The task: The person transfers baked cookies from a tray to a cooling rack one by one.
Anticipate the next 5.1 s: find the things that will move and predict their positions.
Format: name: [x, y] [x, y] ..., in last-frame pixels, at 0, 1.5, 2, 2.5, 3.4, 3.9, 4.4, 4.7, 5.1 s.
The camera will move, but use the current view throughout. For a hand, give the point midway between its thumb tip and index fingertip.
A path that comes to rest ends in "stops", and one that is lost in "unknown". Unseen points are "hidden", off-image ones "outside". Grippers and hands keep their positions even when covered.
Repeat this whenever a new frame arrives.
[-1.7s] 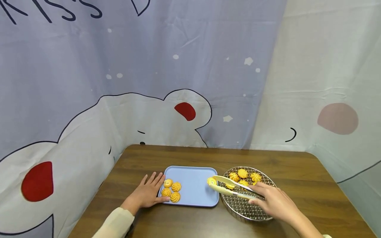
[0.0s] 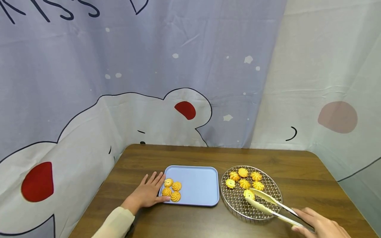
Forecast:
metal tongs with cream tips: [278, 209] [298, 198] [297, 197] [296, 196] [248, 190] [228, 189] [212, 189] [208, 188] [204, 187]
pale yellow speckled cookie: [249, 195] [271, 186] stops
right hand: [286, 216] [305, 206] [304, 207] [303, 205] [255, 194] [234, 191] [217, 190] [214, 188] [210, 187]

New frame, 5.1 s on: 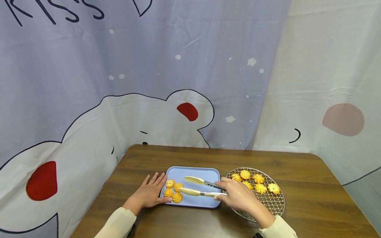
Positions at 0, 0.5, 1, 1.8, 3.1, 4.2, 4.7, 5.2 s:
metal tongs with cream tips: [206, 189] [201, 188] [198, 186] [197, 187] [207, 186] [237, 194] [249, 201] [256, 205]
orange swirl cookie: [178, 187] [178, 187] [178, 187] [179, 185] [186, 182] [215, 187] [226, 192] [232, 194]
right hand: [212, 189] [206, 188] [203, 187] [202, 187] [212, 187] [245, 199] [257, 206] [262, 210]

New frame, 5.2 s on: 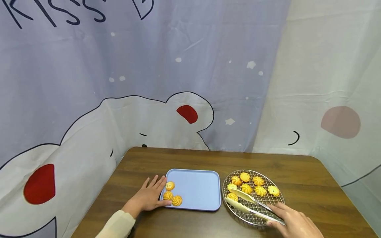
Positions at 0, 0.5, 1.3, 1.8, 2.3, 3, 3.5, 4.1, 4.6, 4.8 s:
metal tongs with cream tips: [256, 208] [257, 207] [236, 199] [211, 192] [196, 187] [191, 185] [190, 185] [195, 185] [202, 186] [207, 187]
golden speckled cookie: [170, 186] [170, 186] [170, 186] [170, 186] [170, 186] [170, 186] [170, 186] [174, 184] [180, 184] [184, 184]
right hand: [262, 213] [263, 213] [243, 203] [217, 192] [202, 187] [196, 184] [195, 184] [201, 184] [209, 186] [213, 187]

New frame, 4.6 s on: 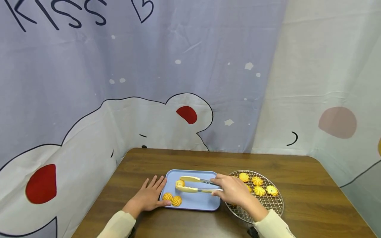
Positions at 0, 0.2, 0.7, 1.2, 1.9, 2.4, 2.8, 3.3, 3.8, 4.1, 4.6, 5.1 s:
metal tongs with cream tips: [202, 186] [206, 187] [215, 188] [226, 193] [240, 201] [254, 207] [262, 211] [272, 212] [274, 212] [273, 211] [255, 204] [233, 199]
golden speckled cookie: [180, 184] [184, 185] [191, 185] [202, 186] [215, 193] [228, 196] [236, 199] [245, 200] stops
right hand: [208, 186] [212, 187] [221, 189] [234, 194] [249, 205] [264, 213] [272, 217] [279, 217] [281, 218] [280, 217] [264, 209] [240, 202]

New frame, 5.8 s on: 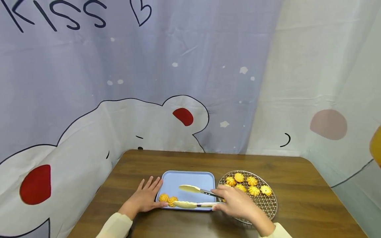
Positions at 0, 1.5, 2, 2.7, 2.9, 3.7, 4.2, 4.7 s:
metal tongs with cream tips: [201, 199] [195, 199] [201, 197] [212, 199] [214, 200] [231, 201] [247, 202] [259, 208]
orange swirl cookie: [173, 201] [174, 200] [178, 195] [189, 194] [191, 195] [208, 194] [223, 192] [234, 197]
right hand: [209, 197] [201, 197] [208, 195] [219, 200] [222, 201] [240, 204] [256, 207] [269, 215]

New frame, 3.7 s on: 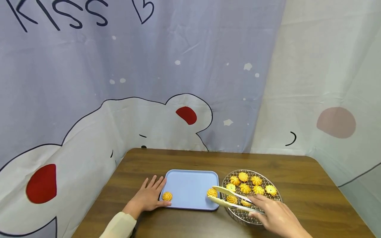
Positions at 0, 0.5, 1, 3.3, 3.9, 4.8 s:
metal tongs with cream tips: [235, 200] [252, 202] [264, 208] hidden [264, 204] [217, 197]
orange swirl cookie: [212, 194] [227, 192] [238, 197] [261, 202] stops
right hand: [244, 204] [261, 207] [274, 216] unknown

